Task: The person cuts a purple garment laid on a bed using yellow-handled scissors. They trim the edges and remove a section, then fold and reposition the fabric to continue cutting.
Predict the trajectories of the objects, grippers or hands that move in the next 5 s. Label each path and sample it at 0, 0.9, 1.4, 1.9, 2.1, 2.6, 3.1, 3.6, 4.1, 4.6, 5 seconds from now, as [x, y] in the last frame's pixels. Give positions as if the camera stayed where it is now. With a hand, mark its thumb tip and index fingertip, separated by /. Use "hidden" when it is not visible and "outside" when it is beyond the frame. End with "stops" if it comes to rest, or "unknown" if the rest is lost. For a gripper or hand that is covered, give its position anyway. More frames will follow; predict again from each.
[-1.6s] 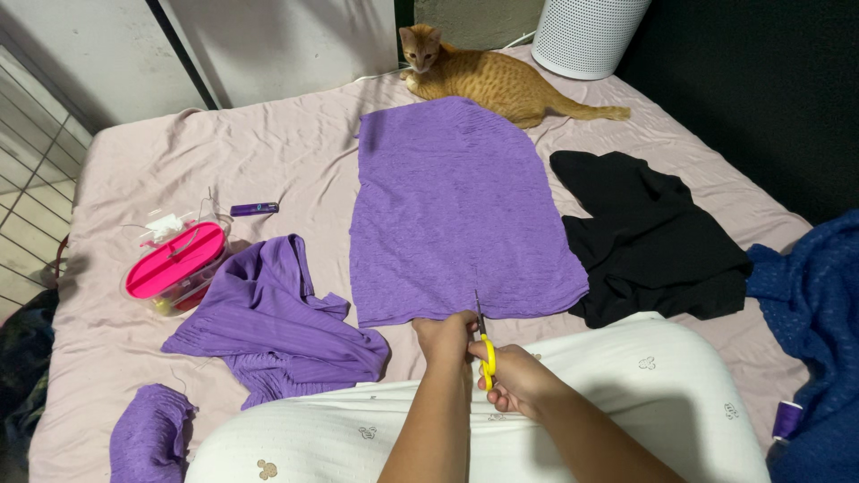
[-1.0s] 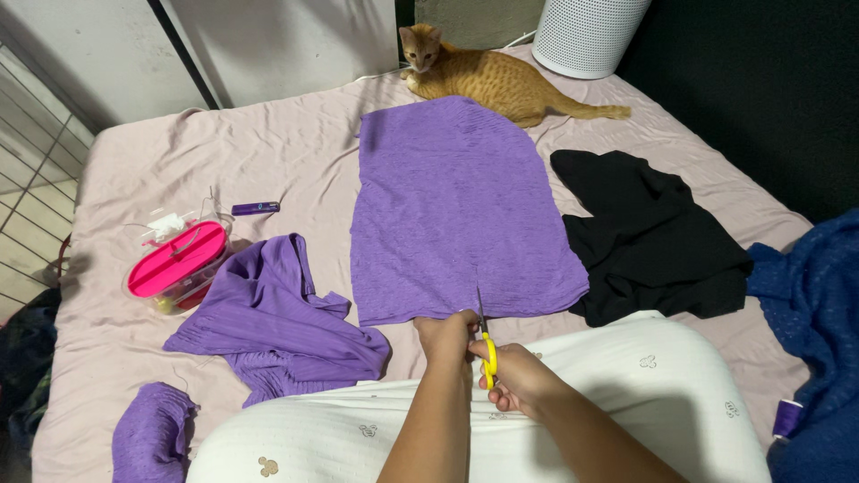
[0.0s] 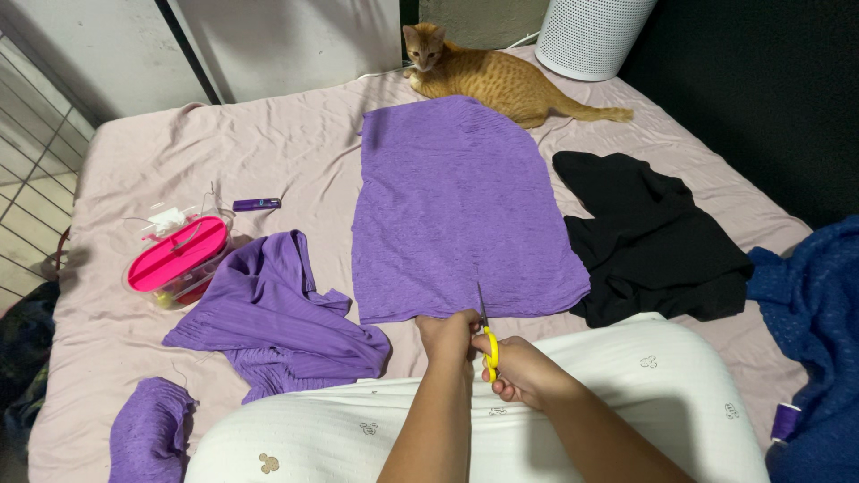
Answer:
left hand: [475, 316]/[440, 311] [474, 314]/[443, 307] [473, 315]/[443, 308] [475, 317]/[452, 306] [474, 316]/[448, 306] [475, 317]/[450, 308] [475, 317]/[449, 306] [474, 315]/[451, 304] [474, 316]/[451, 300] [469, 296]/[459, 312] [462, 294]/[451, 300]
right hand: [473, 338]/[481, 364] [475, 327]/[480, 345] [474, 328]/[479, 343] [475, 334]/[487, 352] stops

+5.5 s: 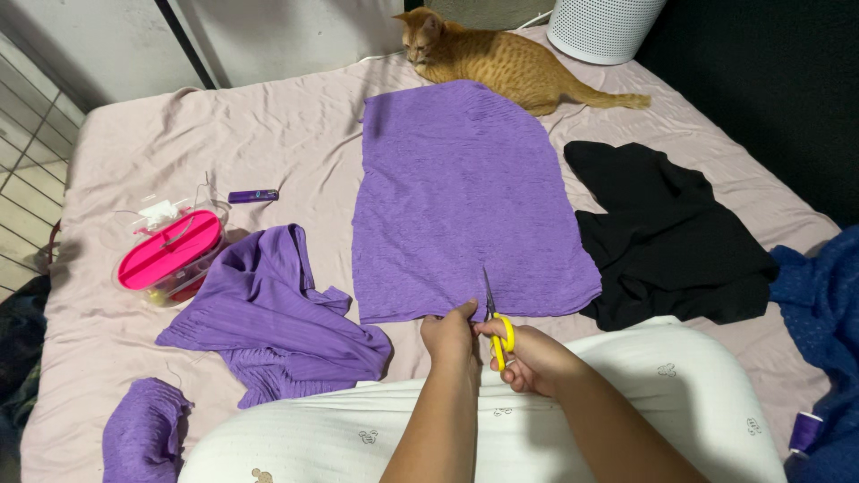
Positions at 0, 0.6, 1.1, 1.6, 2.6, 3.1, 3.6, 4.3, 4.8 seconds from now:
right hand: [484, 324]/[480, 338] [481, 321]/[489, 344] [479, 323]/[494, 350] [477, 309]/[490, 342] [477, 301]/[491, 334] [480, 303]/[495, 334] [478, 302]/[492, 333] [484, 297]/[495, 333] [482, 292]/[490, 327]

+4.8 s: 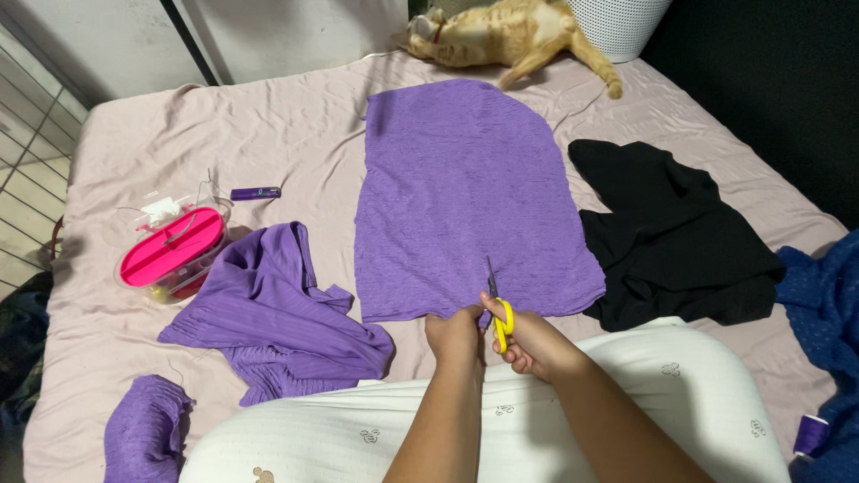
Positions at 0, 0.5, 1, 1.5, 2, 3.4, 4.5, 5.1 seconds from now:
yellow-handled scissors: [497, 303] [497, 301] [498, 297] [499, 294] [498, 287] [498, 287] [560, 287] [543, 274]
large flat purple fabric piece: [468, 205] [467, 205] [467, 205] [468, 204] [470, 204] [470, 206] [475, 209] [497, 191]
left hand: [479, 305]/[457, 300] [479, 305]/[458, 302] [478, 305]/[458, 298] [480, 305]/[459, 300] [481, 307]/[460, 300] [480, 307]/[457, 305] [474, 323]/[464, 322] [460, 321]/[458, 311]
right hand: [484, 292]/[492, 327] [484, 294]/[497, 330] [484, 288]/[499, 326] [483, 290]/[499, 323] [486, 281]/[501, 316] [485, 281]/[501, 319] [548, 290]/[587, 312] [532, 279]/[570, 298]

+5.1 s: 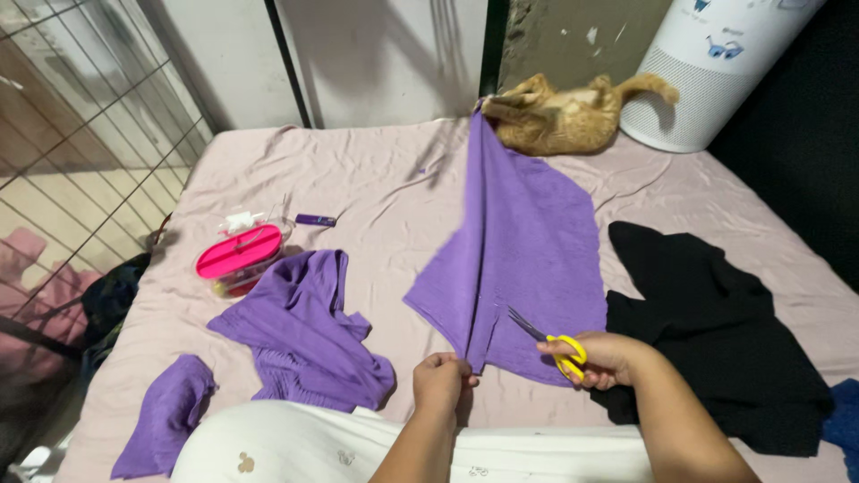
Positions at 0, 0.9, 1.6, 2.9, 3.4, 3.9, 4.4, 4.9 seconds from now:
yellow-handled scissors: [550, 342] [568, 289] [633, 309] [570, 302] [555, 332] [551, 328] stops
large flat purple fabric piece: [519, 255] [514, 237] [509, 248] [501, 264] [504, 271] [500, 265] stops
left hand: [464, 371]/[464, 360] [435, 279]/[426, 288] [356, 288]/[360, 289] [400, 338]/[406, 334] [416, 331]/[414, 333] [412, 338]/[414, 339] [409, 339]/[413, 338] [408, 337]/[415, 331]
right hand: [538, 344]/[574, 371] [560, 313]/[590, 298] [619, 344]/[621, 335] [577, 325]/[593, 323] [564, 331]/[573, 324] [489, 355]/[492, 350] [508, 374]/[516, 374] [463, 360]/[465, 362]

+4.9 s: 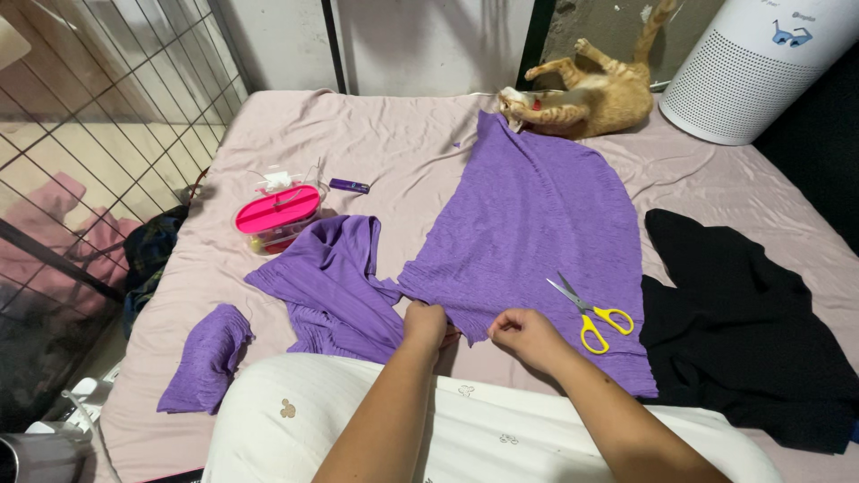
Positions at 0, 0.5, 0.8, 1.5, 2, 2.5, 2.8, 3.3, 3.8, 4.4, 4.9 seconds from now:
left hand: [438, 308]/[444, 303] [440, 312]/[445, 301] [439, 314]/[447, 304] [441, 315]/[454, 309] [443, 317]/[455, 316] [471, 340]/[464, 340] [453, 335]/[429, 330] [277, 224]/[277, 235] [364, 259]/[367, 258] [401, 270]/[389, 266] [440, 331]/[434, 331]
right hand: [492, 335]/[494, 337] [490, 331]/[491, 333] [485, 334]/[485, 336] [488, 335]/[490, 329] [489, 341]/[489, 335] [497, 346]/[497, 339] [513, 327]/[511, 318] [310, 206]/[306, 198] [344, 197]/[340, 189] [602, 343]/[616, 330] [602, 338]/[619, 332]

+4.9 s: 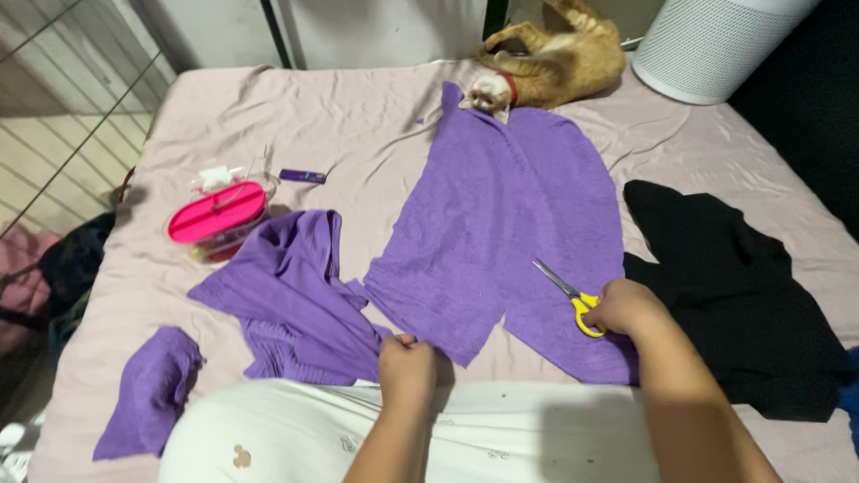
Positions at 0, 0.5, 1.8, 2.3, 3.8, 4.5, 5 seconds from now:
yellow-handled scissors: [574, 297] [551, 316] stops
left hand: [416, 337]/[409, 336] [452, 342]/[445, 349] [453, 342]/[449, 347] [451, 344]/[449, 343] [452, 343]/[451, 343] [449, 355]/[451, 351] [390, 316]/[394, 333]
right hand: [587, 323]/[605, 315] [575, 327]/[570, 327] [548, 334]/[548, 310] [505, 348]/[499, 339] [487, 355]/[489, 351] [487, 358]/[488, 354] [486, 362]/[487, 360]

